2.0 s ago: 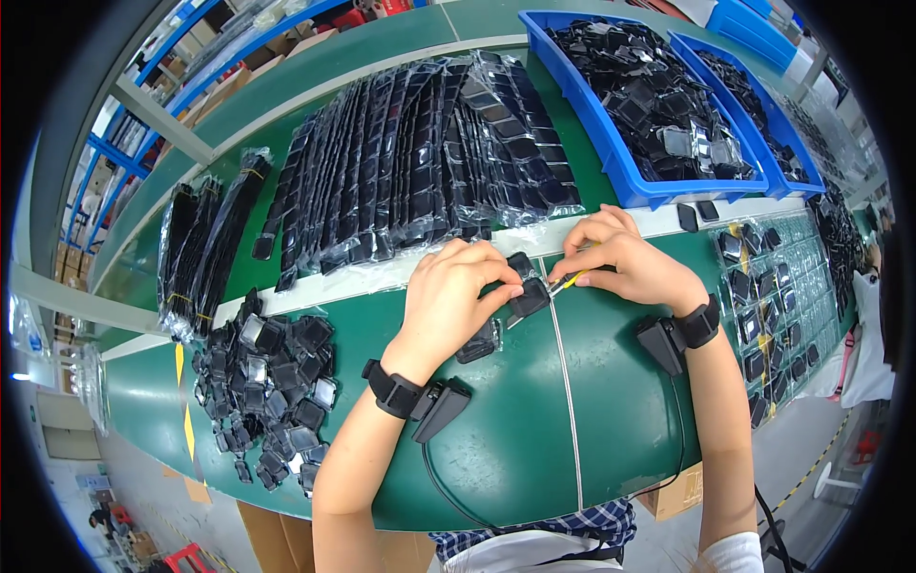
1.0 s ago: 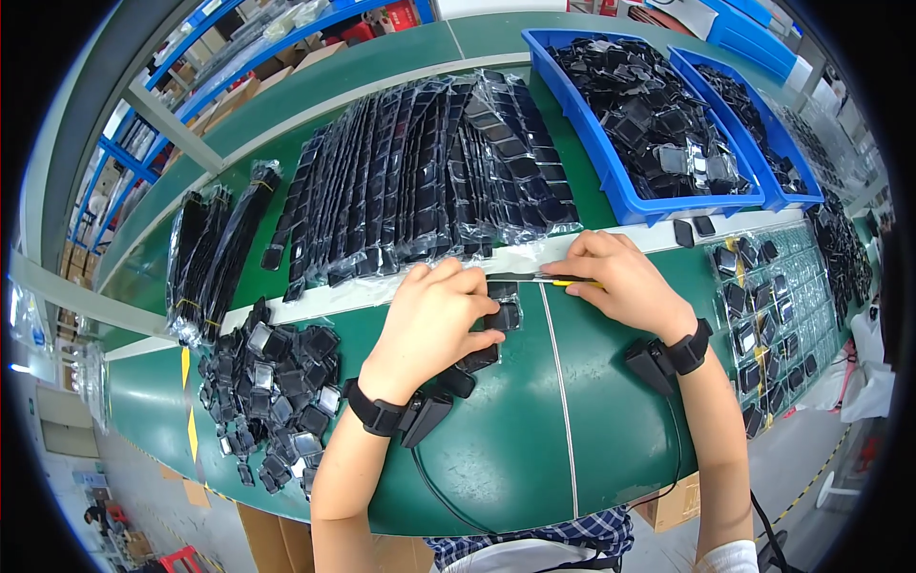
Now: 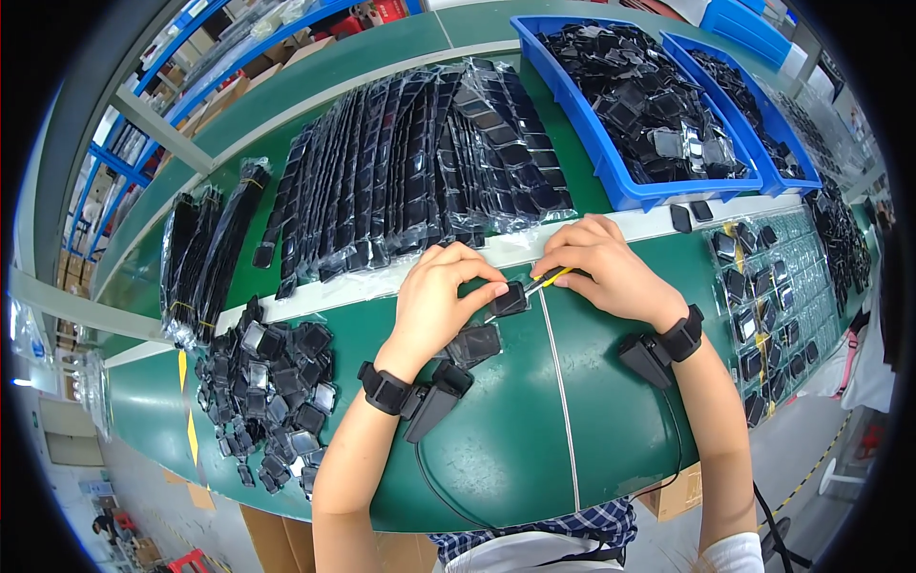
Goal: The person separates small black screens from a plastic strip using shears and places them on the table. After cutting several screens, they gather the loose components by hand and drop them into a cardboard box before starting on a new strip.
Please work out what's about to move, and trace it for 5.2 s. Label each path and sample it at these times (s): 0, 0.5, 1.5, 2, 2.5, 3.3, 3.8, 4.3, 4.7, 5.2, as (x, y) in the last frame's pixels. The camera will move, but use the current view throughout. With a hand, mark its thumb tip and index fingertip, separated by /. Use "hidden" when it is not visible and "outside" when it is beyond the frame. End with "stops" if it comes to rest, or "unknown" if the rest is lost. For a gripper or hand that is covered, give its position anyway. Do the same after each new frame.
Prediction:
yellow-handled shears: (547, 279) (549, 284) (581, 290) (581, 290) (579, 283) (578, 284) (579, 283) (583, 281) stops
left hand: (499, 292)/(493, 281) (500, 290)/(496, 281) (398, 359)/(393, 349) (316, 348)/(300, 328) (256, 338)/(251, 333) (340, 435)/(337, 404) (293, 441)/(284, 419) (281, 466)/(230, 472) (259, 450)/(213, 447) (255, 462)/(214, 456)
right hand: (560, 284)/(541, 275) (571, 276)/(555, 272) (599, 287)/(581, 283) (598, 285)/(581, 279) (595, 283)/(577, 276) (593, 281)/(576, 275) (596, 281)/(578, 274) (601, 277)/(584, 272) (603, 275)/(585, 269) (605, 269)/(587, 265)

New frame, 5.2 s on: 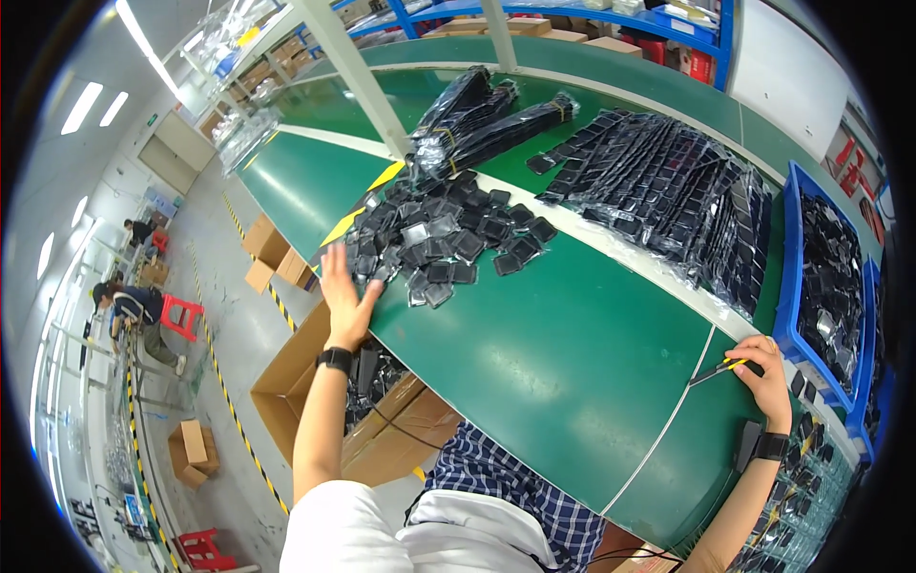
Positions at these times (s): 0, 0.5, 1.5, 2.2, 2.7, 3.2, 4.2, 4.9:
handful of black screens: hidden hidden hidden hidden (397, 241) (374, 262) hidden hidden
left hand: (378, 287)/(348, 253) (422, 341)/(418, 327) (456, 360)/(457, 350) (370, 269)/(331, 235) (436, 267)/(415, 225) (391, 265)/(386, 251) (356, 299)/(328, 281) (474, 240)/(459, 197)

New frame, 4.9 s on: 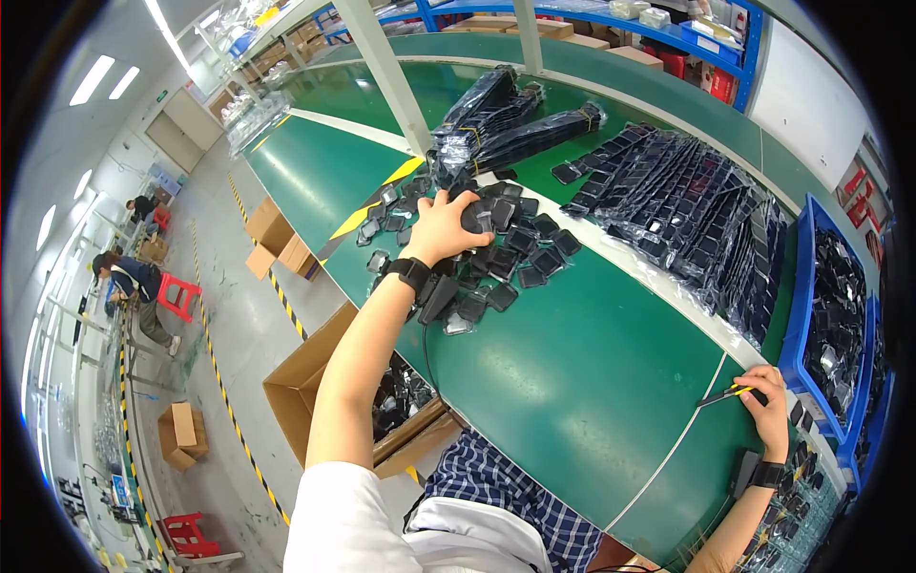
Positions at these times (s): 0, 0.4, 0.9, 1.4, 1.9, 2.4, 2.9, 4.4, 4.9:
handful of black screens: (469, 216) (395, 188) (390, 401) hidden hidden hidden hidden hidden hidden
handful of black screens: hidden hidden hidden hidden (511, 216) (502, 197) (345, 375) hidden hidden
handful of black screens: hidden hidden hidden hidden hidden hidden (443, 271) (468, 256) (454, 226)
left hand: (489, 246)/(476, 200) (413, 202)/(393, 184) (395, 390)/(397, 399) (451, 294)/(423, 224) (532, 251)/(524, 208) (502, 210)/(503, 196) (353, 362)/(351, 365) (505, 266)/(491, 227) (471, 234)/(469, 213)

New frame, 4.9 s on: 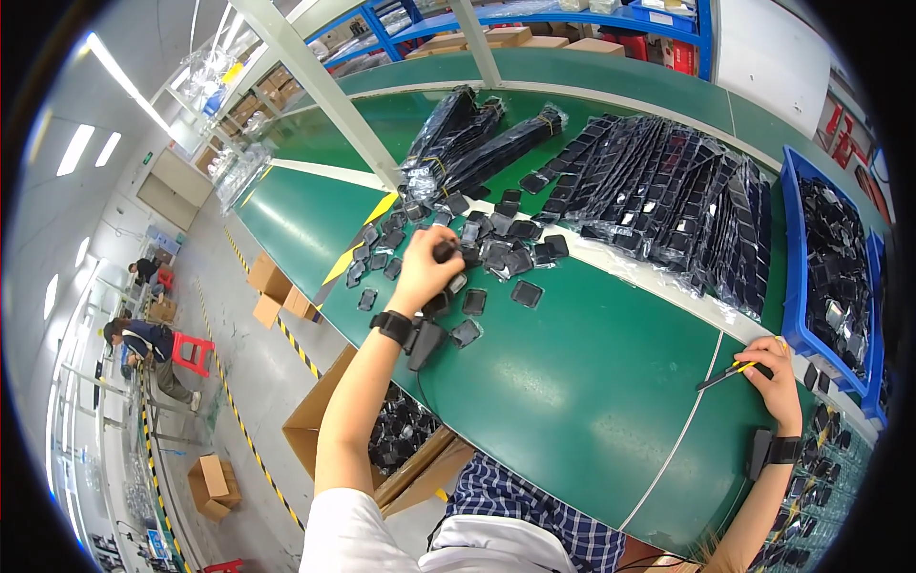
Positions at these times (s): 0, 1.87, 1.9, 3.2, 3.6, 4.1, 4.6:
handful of black screens: (501, 254) (519, 243) (517, 242) (363, 428) hidden hidden hidden
left hand: (455, 258)/(450, 238) (546, 256)/(531, 222) (544, 257)/(529, 225) (386, 421)/(398, 436) (344, 337)/(335, 326) (433, 218)/(401, 203) (461, 223)/(458, 203)

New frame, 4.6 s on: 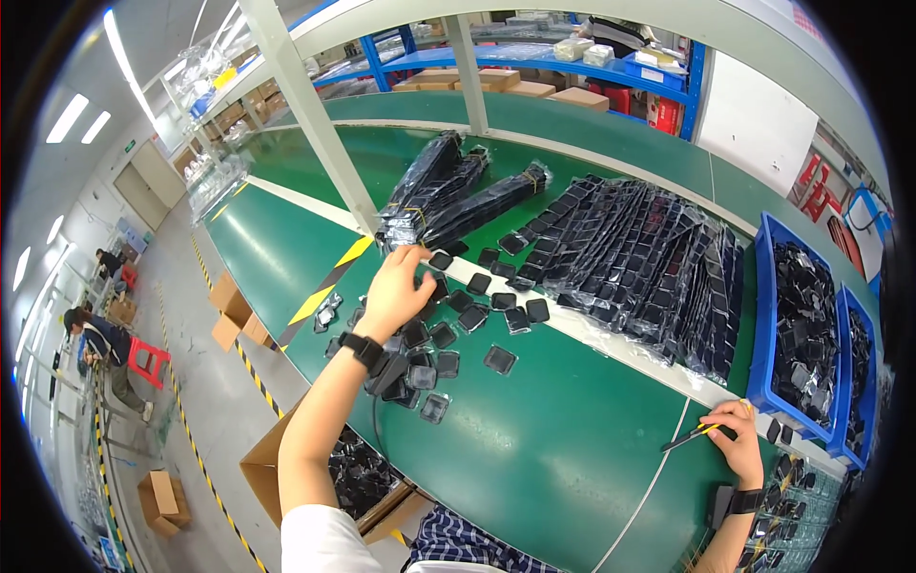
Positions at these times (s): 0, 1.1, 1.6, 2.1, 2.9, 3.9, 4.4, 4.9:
yellow-handled shears: (697, 431) hidden (691, 430) (687, 429) (688, 430) (682, 427) (672, 415) (676, 408)
handful of black screens: hidden hidden hidden (398, 307) (409, 303) (340, 269) hidden hidden
left hand: (431, 278)/(430, 257) (505, 270)/(498, 251) (492, 300)/(493, 280) (526, 346)/(534, 323) (426, 329)/(407, 268) (357, 261)/(347, 261) (433, 322)/(439, 314) (553, 294)/(558, 287)

